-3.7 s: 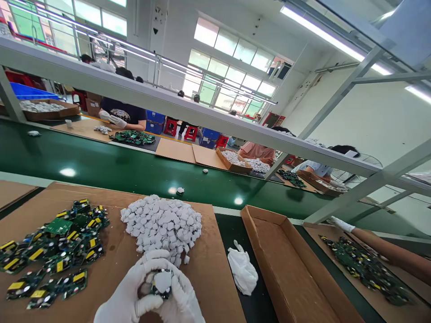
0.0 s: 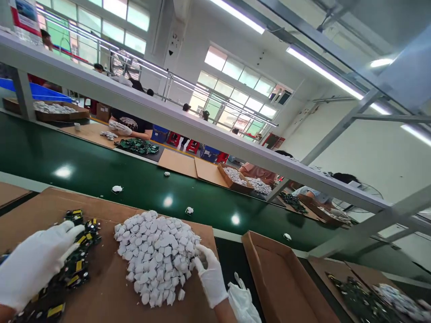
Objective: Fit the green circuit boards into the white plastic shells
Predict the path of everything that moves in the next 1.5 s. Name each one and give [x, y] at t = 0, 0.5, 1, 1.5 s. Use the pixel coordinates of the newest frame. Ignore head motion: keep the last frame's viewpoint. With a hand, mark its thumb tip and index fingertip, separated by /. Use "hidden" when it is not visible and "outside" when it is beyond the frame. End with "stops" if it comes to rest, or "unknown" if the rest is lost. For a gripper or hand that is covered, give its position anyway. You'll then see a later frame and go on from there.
right hand: [194, 249]/[195, 242] [191, 243]/[194, 235] [186, 233]/[189, 226] [184, 233]/[187, 226]

